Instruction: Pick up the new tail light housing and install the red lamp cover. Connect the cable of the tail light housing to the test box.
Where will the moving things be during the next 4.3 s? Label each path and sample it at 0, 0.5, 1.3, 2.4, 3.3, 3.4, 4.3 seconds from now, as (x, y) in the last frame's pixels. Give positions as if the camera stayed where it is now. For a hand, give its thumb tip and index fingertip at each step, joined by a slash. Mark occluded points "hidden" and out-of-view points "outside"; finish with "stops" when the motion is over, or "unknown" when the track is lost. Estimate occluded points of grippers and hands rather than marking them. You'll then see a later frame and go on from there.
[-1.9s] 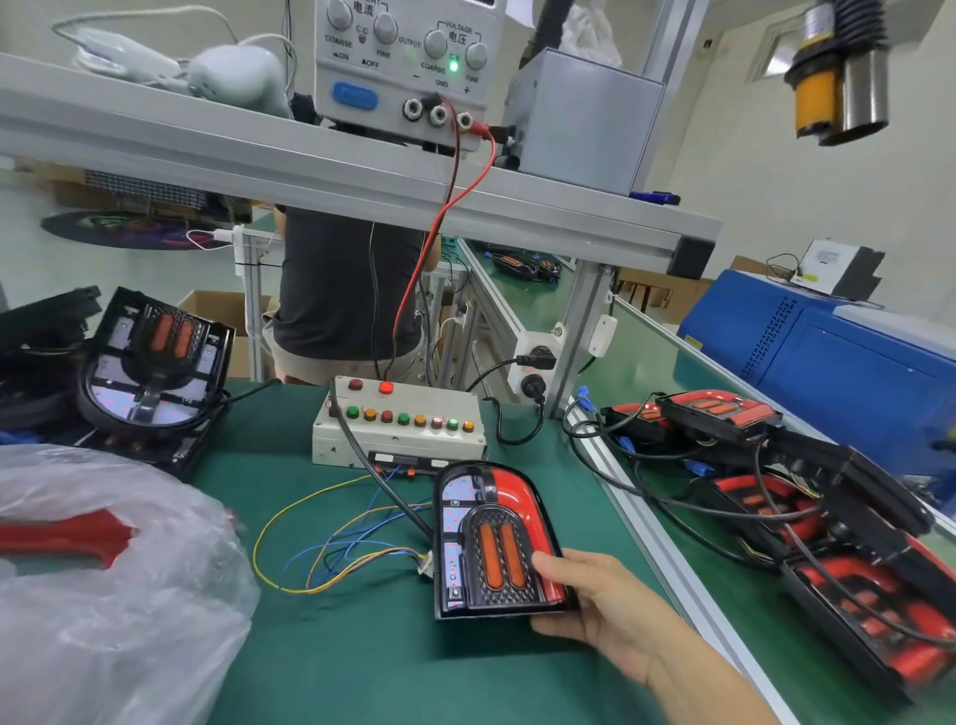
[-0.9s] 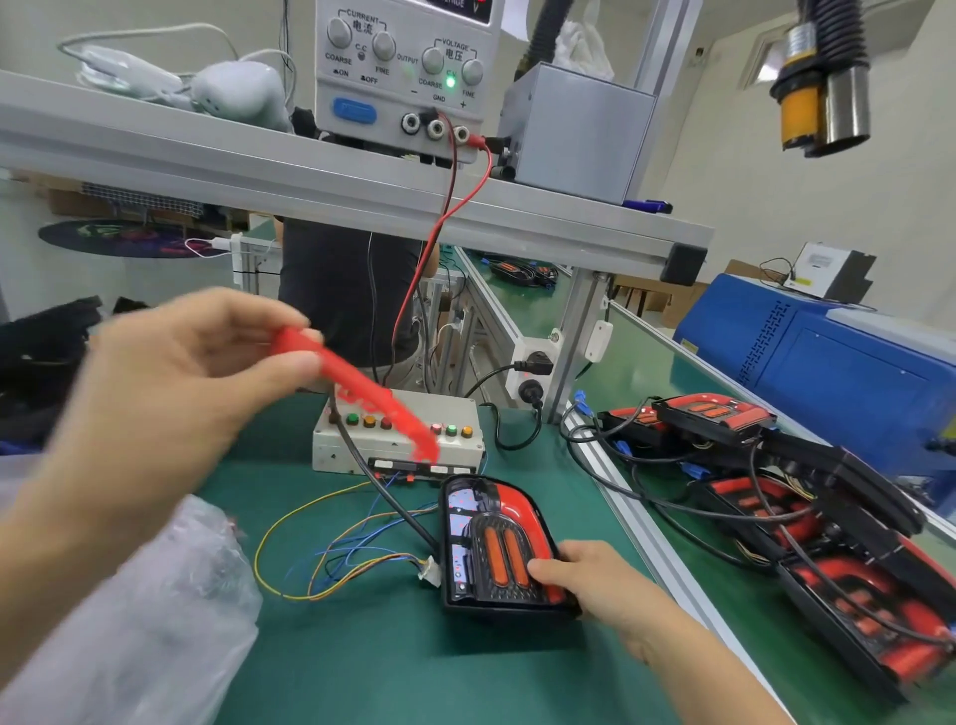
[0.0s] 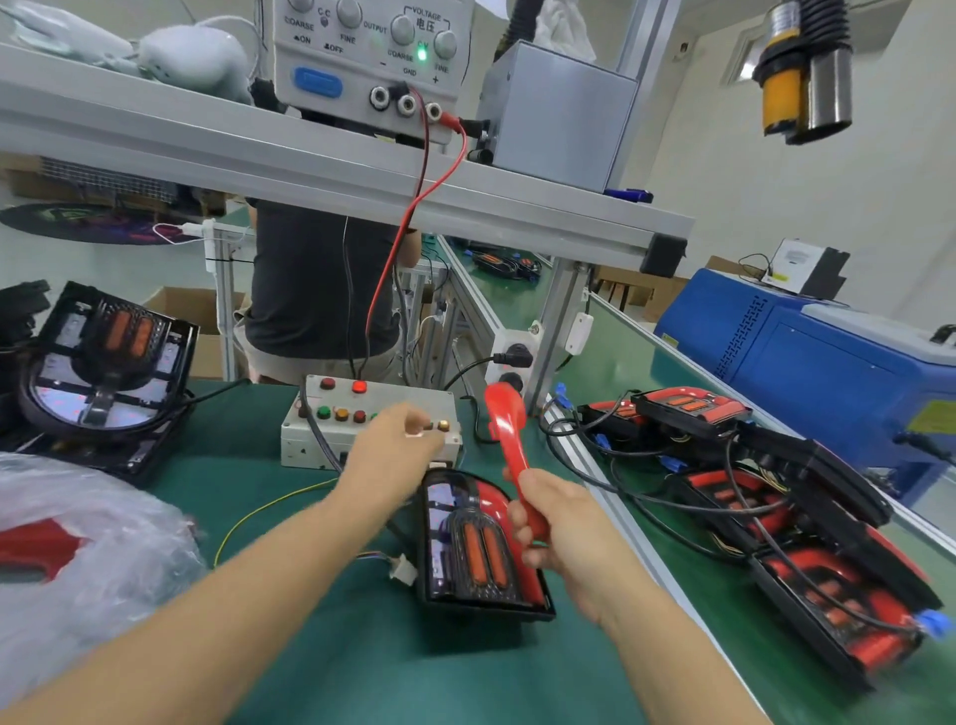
black tail light housing: (481, 547) (483, 544) (476, 514) (496, 500) (500, 501) (494, 504) (547, 531)
curved red lamp cover: (512, 448) (521, 454) (430, 496) (448, 490) (451, 503) (446, 510) (513, 531)
black cable with blue connector: (320, 439) (320, 439) (320, 439) (320, 439) (320, 439) (320, 439) (370, 477)
left hand: (440, 433)/(436, 428) (442, 480)/(435, 486) (418, 432)/(446, 463) (462, 427)/(456, 418) (467, 436)/(464, 436) (468, 436)/(467, 438) (315, 398)/(269, 394)
right hand: (516, 476)/(497, 486) (532, 491)/(524, 485) (425, 620)/(455, 541) (459, 572)/(449, 550) (481, 554)/(472, 542) (542, 514)/(511, 520) (565, 518)/(555, 532)

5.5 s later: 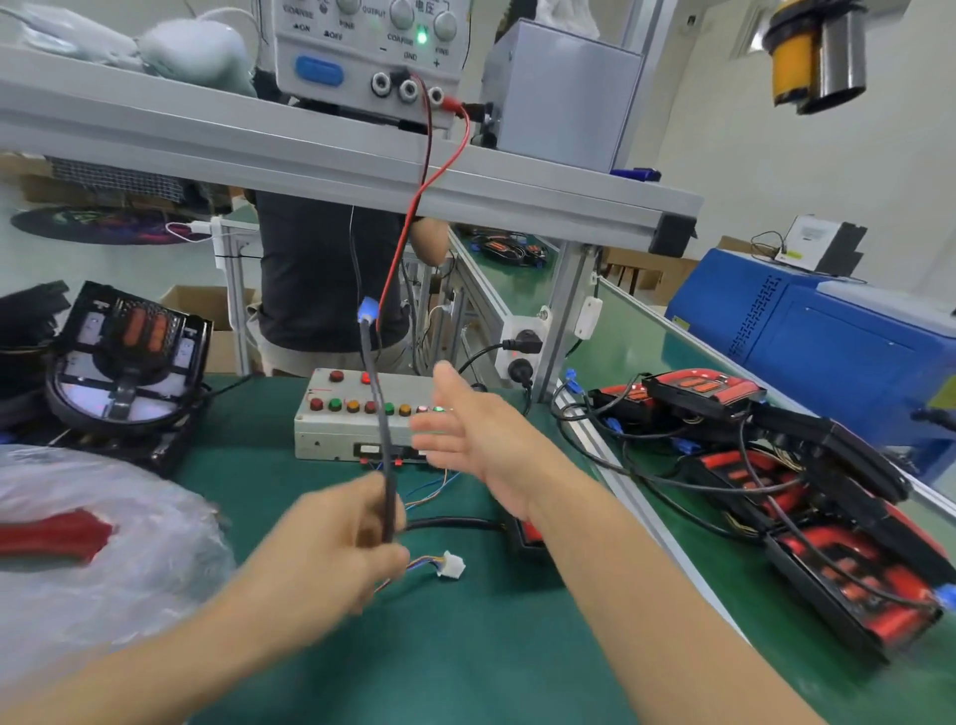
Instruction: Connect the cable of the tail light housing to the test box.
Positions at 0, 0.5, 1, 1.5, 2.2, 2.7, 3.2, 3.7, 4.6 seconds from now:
black cable with blue connector: (387, 463) (480, 654) outside (461, 678) (532, 587) (531, 674) (490, 710) (490, 706) (409, 710)
colored test wires with white connector: (426, 562) (437, 564) (403, 552) (431, 565) (431, 565) (351, 511) (379, 503) (377, 502) (394, 453)
left hand: (397, 561)/(388, 542) (447, 553)/(465, 539) (443, 495)/(460, 481) (415, 447)/(431, 431) (449, 544)/(467, 522) (354, 460)/(387, 465) (418, 440)/(434, 429) (414, 438)/(431, 422) (308, 573)/(317, 556)
right hand: (433, 366)/(415, 398) (498, 378)/(492, 391) (516, 468)/(503, 457) (562, 419)/(562, 431) (720, 409)/(707, 411) (570, 436)/(576, 442) (461, 461)/(456, 435) (457, 458)/(452, 427) (478, 477)/(467, 477)

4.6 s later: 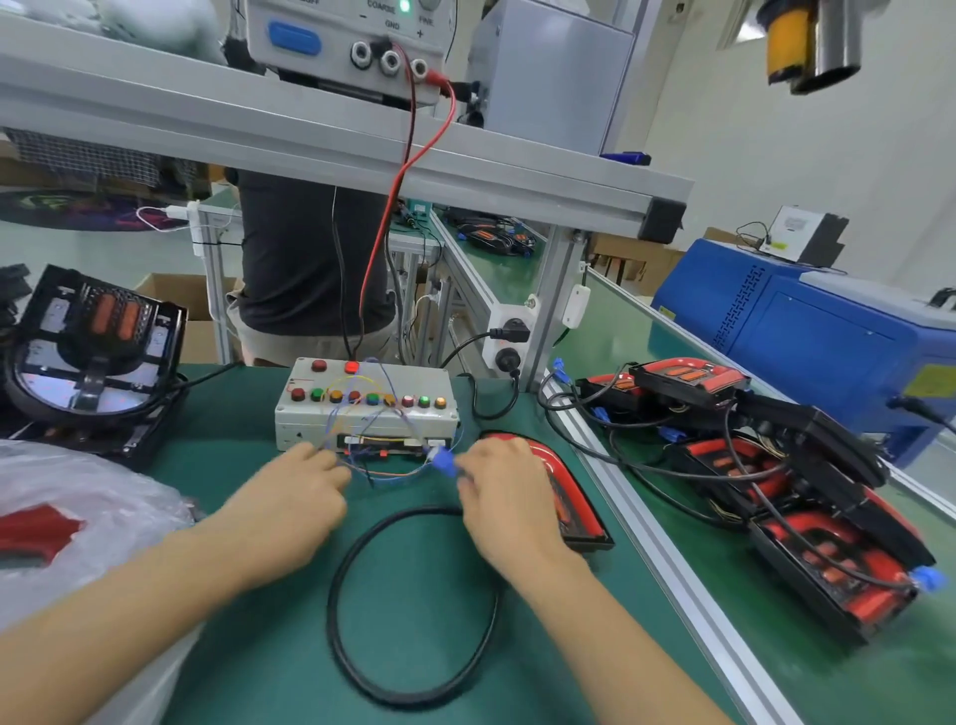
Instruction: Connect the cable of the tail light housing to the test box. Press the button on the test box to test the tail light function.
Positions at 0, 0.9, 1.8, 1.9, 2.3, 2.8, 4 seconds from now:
black tail light housing: (556, 493) (538, 500) (548, 472) stops
curved red lamp cover: hidden (497, 498) (508, 461) (510, 461) stops
black cable with blue connector: (396, 700) (289, 578) stops
colored test wires with white connector: (381, 441) (450, 451) stops
left hand: (293, 563)/(302, 546) (325, 456)/(331, 461) (281, 435)/(297, 379) (281, 438)/(297, 381) (272, 425)/(300, 376) (285, 422)/(307, 377) (456, 448)/(418, 388)
right hand: (466, 464)/(456, 465) (531, 506)/(546, 507) (602, 451)/(568, 450) stops

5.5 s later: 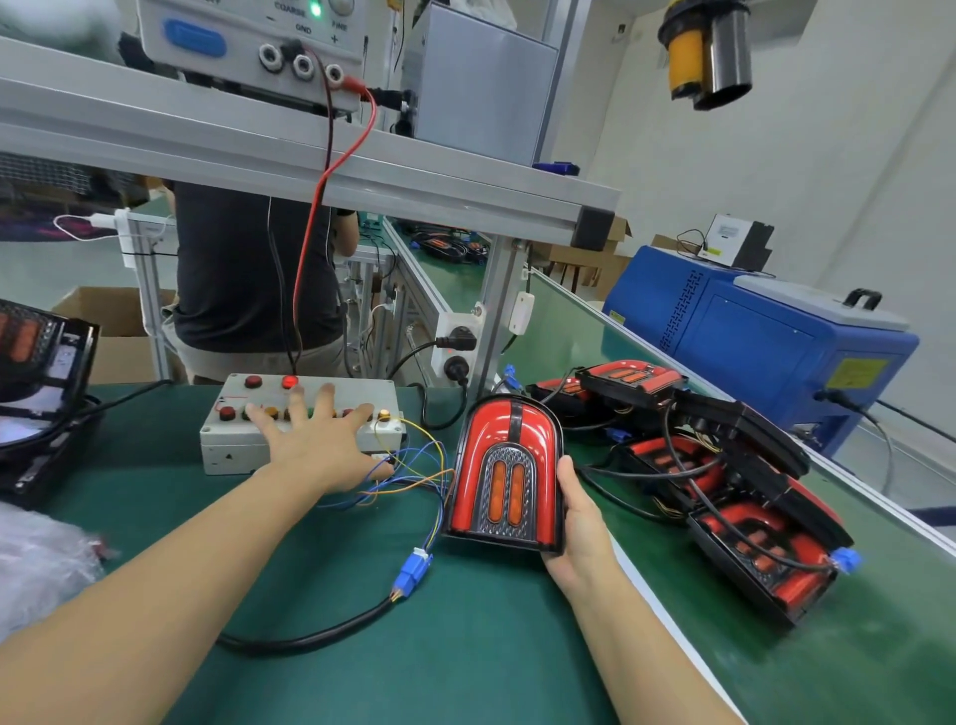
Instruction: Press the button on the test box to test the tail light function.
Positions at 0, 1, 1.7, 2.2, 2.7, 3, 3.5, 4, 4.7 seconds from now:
black tail light housing: (506, 477) (510, 481) (507, 494) (488, 505) (488, 505) (488, 505) (488, 505) (511, 509) (516, 509)
curved red lamp cover: (469, 466) (473, 471) (474, 483) (457, 481) (457, 481) (457, 481) (457, 481) (474, 502) (480, 507)
black cable with blue connector: (261, 647) (261, 647) (205, 603) (200, 574) (182, 556) (183, 567) (173, 579) (243, 648) (243, 648)
colored test wires with white connector: (411, 478) (411, 478) (411, 478) (397, 480) (383, 472) (381, 481) (417, 449) (345, 515) (345, 515)
left hand: (395, 460)/(370, 402) (332, 432)/(372, 401) (425, 614)/(395, 592) (383, 561)/(388, 572) (407, 550)/(410, 527) (402, 563)/(398, 564) (362, 605)/(385, 579) (353, 553)/(372, 477) (268, 450)/(293, 412)
right hand: (557, 457)/(523, 461) (553, 460)/(524, 465) (536, 471)/(521, 481) (469, 486)/(465, 467) (403, 549)/(403, 531) (382, 575)/(391, 547) (496, 484)/(489, 485) (544, 466)/(547, 461) (547, 504)/(545, 514)

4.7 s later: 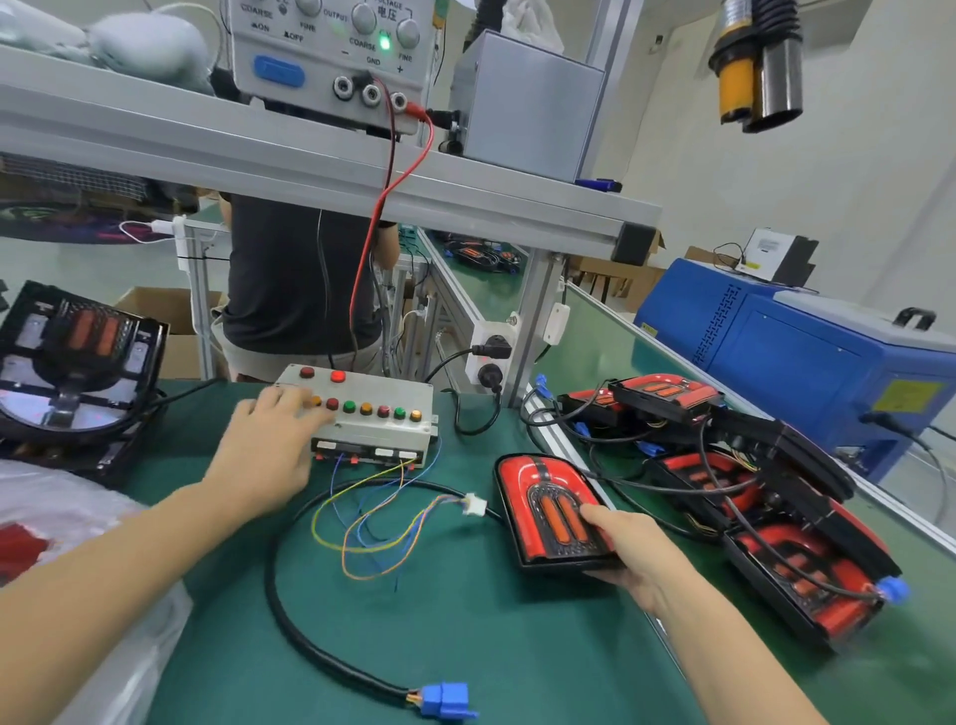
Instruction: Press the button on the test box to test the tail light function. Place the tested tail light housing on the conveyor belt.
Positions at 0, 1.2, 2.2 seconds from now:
black tail light housing: (554, 513) (644, 409) (622, 483)
curved red lamp cover: (520, 510) (631, 395) (603, 469)
black cable with blue connector: (287, 620) (456, 525) (475, 565)
colored test wires with white connector: (388, 523) (388, 523) (442, 524)
left hand: (313, 447)/(336, 412) (595, 519)/(606, 499) (424, 512)/(417, 487)
right hand: (577, 512)/(574, 523) (665, 418)/(635, 420) (632, 486)/(610, 484)

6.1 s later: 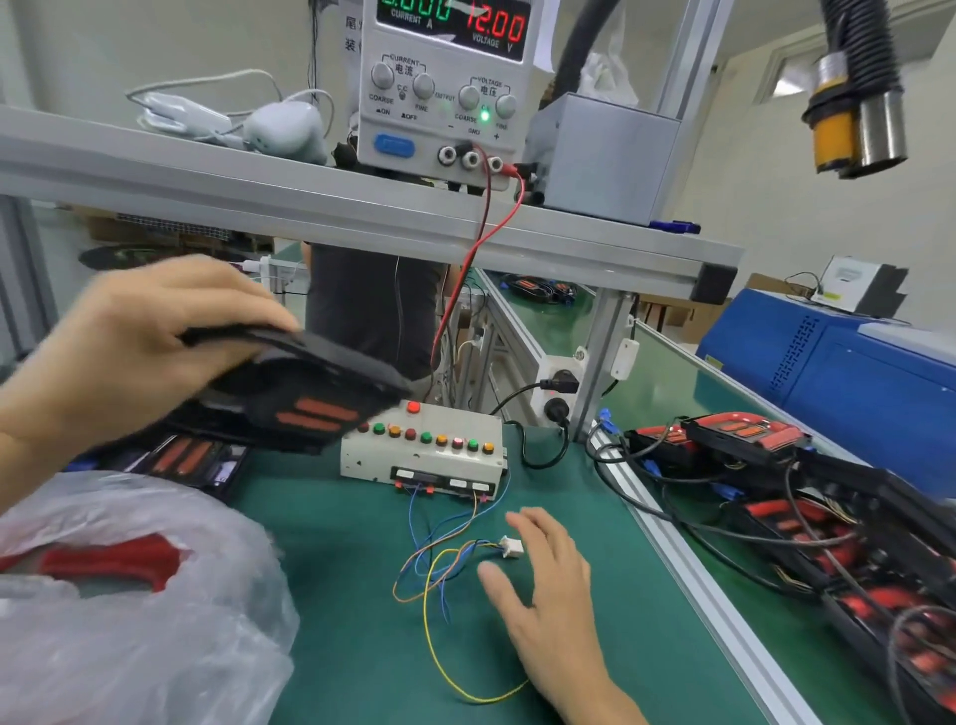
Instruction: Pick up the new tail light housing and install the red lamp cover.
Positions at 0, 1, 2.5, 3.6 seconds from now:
black tail light housing: (284, 392) (582, 557) hidden hidden
left hand: (274, 324)/(297, 326) (383, 604)/(431, 575) unknown
right hand: (477, 563)/(495, 510) (599, 548)/(578, 556) unknown

